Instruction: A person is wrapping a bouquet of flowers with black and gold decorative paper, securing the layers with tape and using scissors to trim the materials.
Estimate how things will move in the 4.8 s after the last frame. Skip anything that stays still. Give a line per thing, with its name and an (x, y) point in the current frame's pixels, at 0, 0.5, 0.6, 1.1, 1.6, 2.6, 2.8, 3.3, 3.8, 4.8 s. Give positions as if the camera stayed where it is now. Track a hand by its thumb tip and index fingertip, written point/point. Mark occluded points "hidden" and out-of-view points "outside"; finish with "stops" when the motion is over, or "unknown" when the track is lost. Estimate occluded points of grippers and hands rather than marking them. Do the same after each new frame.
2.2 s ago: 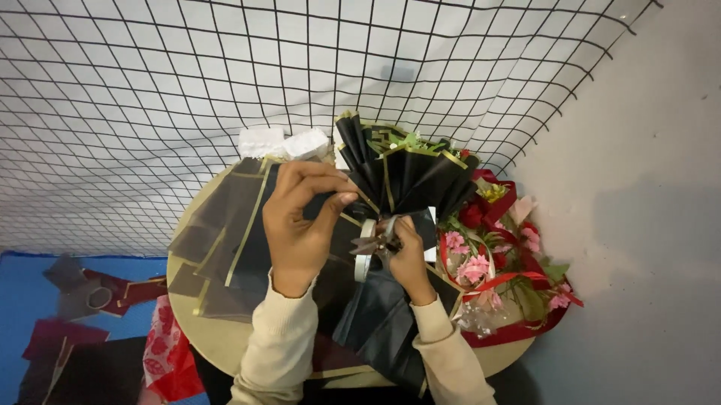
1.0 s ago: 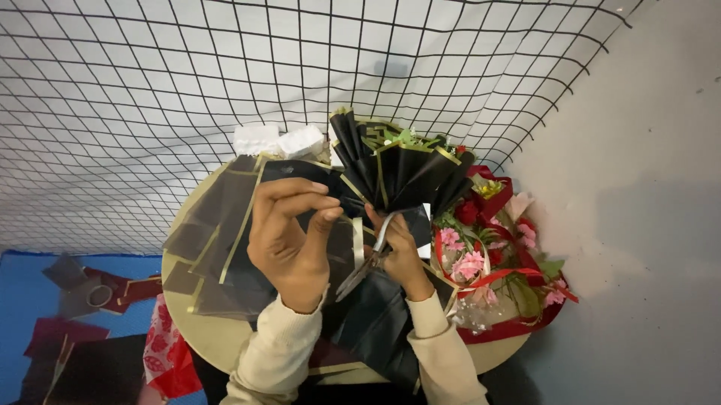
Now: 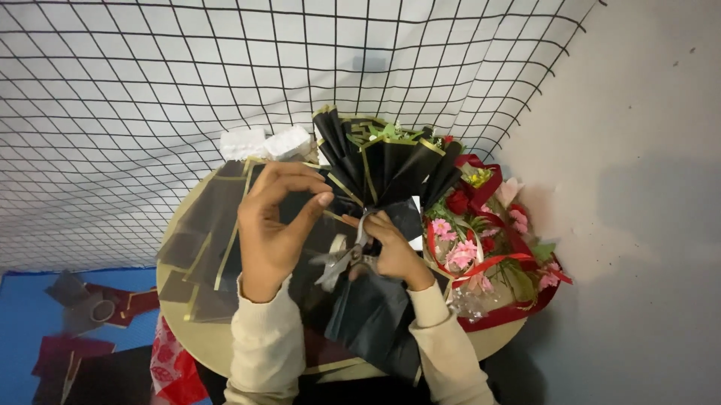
silver scissors: (355, 256) (419, 226) (414, 223) (404, 209) (402, 216) (424, 217) (414, 224) (411, 228) (408, 226) (396, 240)
roll of clear tape: (335, 261) (320, 273) (321, 271) (321, 268) (322, 270) (330, 259) (327, 256) (335, 262) (340, 266) (337, 260)
left hand: (329, 193)/(326, 189) (346, 199)/(344, 193) (347, 187)/(352, 194) (334, 171)/(355, 190) (319, 165)/(350, 186) (332, 192)/(323, 165) (332, 192)/(332, 168) (337, 193)/(341, 172) (353, 227)/(313, 158) (333, 216)/(310, 157)
right hand: (337, 270)/(342, 235) (419, 262)/(418, 229) (418, 260)/(415, 220) (404, 246)/(410, 221) (406, 246)/(419, 236) (429, 255)/(433, 237) (411, 264)/(418, 233) (415, 256)/(429, 250) (412, 255)/(431, 250) (398, 274)/(414, 253)

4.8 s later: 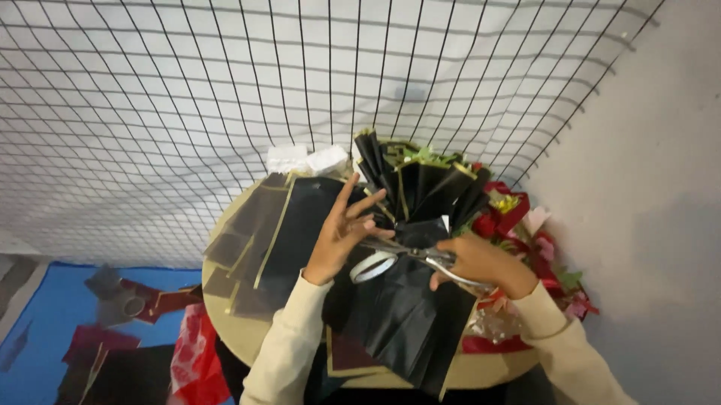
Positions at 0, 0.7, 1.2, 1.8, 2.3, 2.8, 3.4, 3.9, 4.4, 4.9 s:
silver scissors: (425, 255) (437, 246) (421, 253) (426, 250) (421, 258) (419, 253) (403, 264) (364, 265) (327, 267) (314, 257)
roll of clear tape: (373, 267) (377, 268) (373, 271) (371, 261) (372, 283) (369, 290) (369, 281) (339, 280) (317, 271) (317, 271)
left hand: (373, 226)/(356, 172) (384, 241)/(342, 174) (386, 237)/(339, 166) (374, 228)/(339, 171) (364, 226)/(344, 176) (388, 264)/(371, 187) (381, 254)/(364, 187) (345, 240)/(308, 169) (321, 213)/(310, 162) (402, 197)/(377, 136)
right hand: (426, 288)/(441, 269) (433, 276)/(442, 261) (427, 300)/(451, 262) (430, 292)/(447, 258) (428, 291)/(447, 270) (430, 277)/(438, 265) (415, 299)/(433, 269) (386, 285)/(392, 268) (331, 283)/(343, 263) (403, 208)/(398, 198)

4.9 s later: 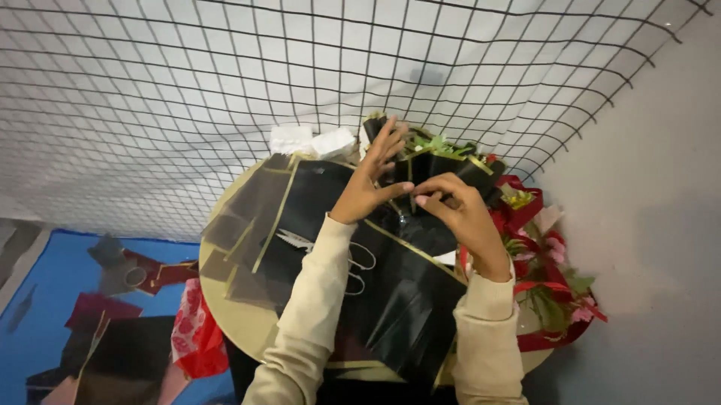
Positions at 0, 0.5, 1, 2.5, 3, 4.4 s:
left hand: (417, 187)/(393, 118) (389, 156)/(353, 99) (403, 162)/(377, 113) (410, 146)/(432, 150) (415, 145)/(434, 143) (392, 140)/(391, 117)
right hand: (416, 199)/(412, 187) (395, 226)/(396, 223) (357, 217)/(362, 219) (435, 170)/(442, 160) (439, 165)/(440, 164) (345, 232)/(359, 233)

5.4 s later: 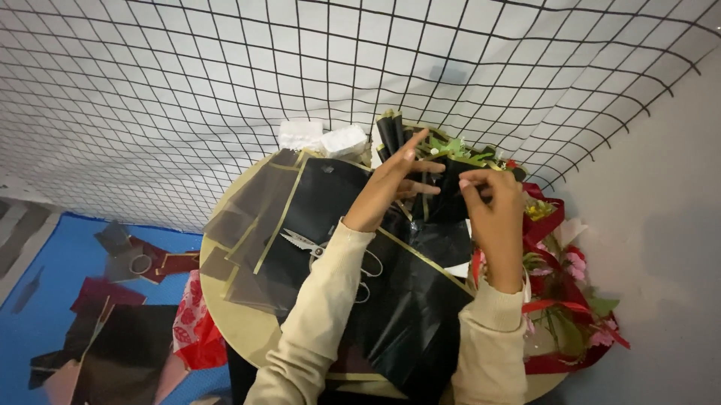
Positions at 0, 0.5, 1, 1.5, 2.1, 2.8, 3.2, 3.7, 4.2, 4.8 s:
left hand: (413, 151)/(427, 129) (431, 167)/(448, 142) (417, 154)/(434, 138) (407, 149)/(417, 130) (413, 152)/(419, 135) (407, 148)/(420, 132) (416, 154)/(435, 137) (420, 151)/(447, 145) (425, 157)/(441, 147) (431, 161)/(449, 152)
right hand: (461, 183)/(461, 179) (452, 183)/(448, 186) (440, 209)/(437, 209) (349, 264)/(352, 262) (349, 259)/(358, 257) (414, 212)/(426, 215) (435, 196)/(436, 183) (447, 189)/(446, 197) (341, 284)/(349, 276) (354, 267)/(341, 271)

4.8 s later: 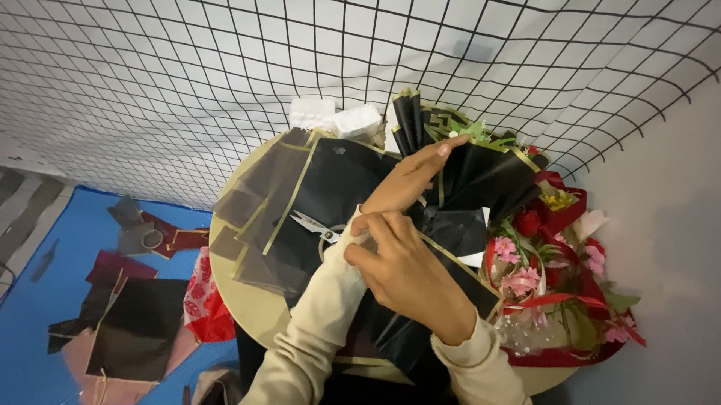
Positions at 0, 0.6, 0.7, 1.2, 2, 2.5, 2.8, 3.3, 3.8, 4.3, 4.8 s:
silver scissors: (329, 234) (329, 234) (329, 234) (329, 234) (329, 234) (329, 234) (329, 234) (329, 234) (338, 243) (377, 261) (495, 228)
roll of clear tape: (332, 242) (332, 242) (332, 242) (332, 242) (332, 242) (332, 242) (332, 242) (332, 242) (332, 242) (345, 256) (489, 223)
left hand: (450, 145)/(468, 136) (448, 144)/(467, 137) (447, 145)/(468, 139) (438, 138)/(459, 132) (403, 129)/(442, 102) (350, 115)/(387, 98) (352, 116)/(387, 102) (349, 115)/(381, 109) (383, 194)/(371, 197) (347, 225)/(356, 214) (452, 190)/(449, 163)
right hand: (363, 255)/(350, 259) (354, 255)/(346, 259) (354, 256)/(346, 256) (377, 234)/(365, 218) (439, 201)/(440, 198) (383, 243)/(377, 241) (374, 239)/(382, 240) (374, 237)/(404, 236) (357, 275)/(360, 245) (407, 275)/(413, 256) (428, 228)/(483, 169)

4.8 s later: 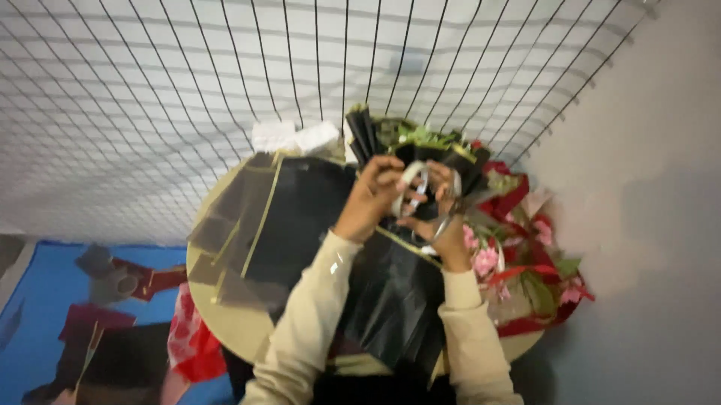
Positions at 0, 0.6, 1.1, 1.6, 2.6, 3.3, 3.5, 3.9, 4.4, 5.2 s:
silver scissors: (447, 211) (464, 215) (469, 214) (498, 214) (470, 196) (432, 225) (415, 230) (408, 225) (412, 227) (421, 220)
roll of clear tape: (410, 189) (425, 194) (438, 192) (438, 233) (433, 223) (359, 247) (354, 230) (342, 239) (345, 248) (349, 254)
left hand: (408, 185)/(403, 163) (411, 204)/(408, 178) (413, 193)/(417, 194) (422, 197)/(431, 204) (396, 184)/(403, 190) (359, 207)/(370, 194) (356, 207)/(370, 193) (362, 209)/(371, 197) (364, 199)/(371, 184) (356, 215)/(332, 158)
right hand: (394, 223)/(433, 164) (409, 215)/(443, 208) (407, 211)/(436, 196) (438, 193)/(465, 204) (409, 210)/(432, 212) (422, 260)/(434, 232) (418, 267)/(439, 240) (414, 263)/(438, 237) (427, 253)/(442, 243) (421, 253)/(438, 233)

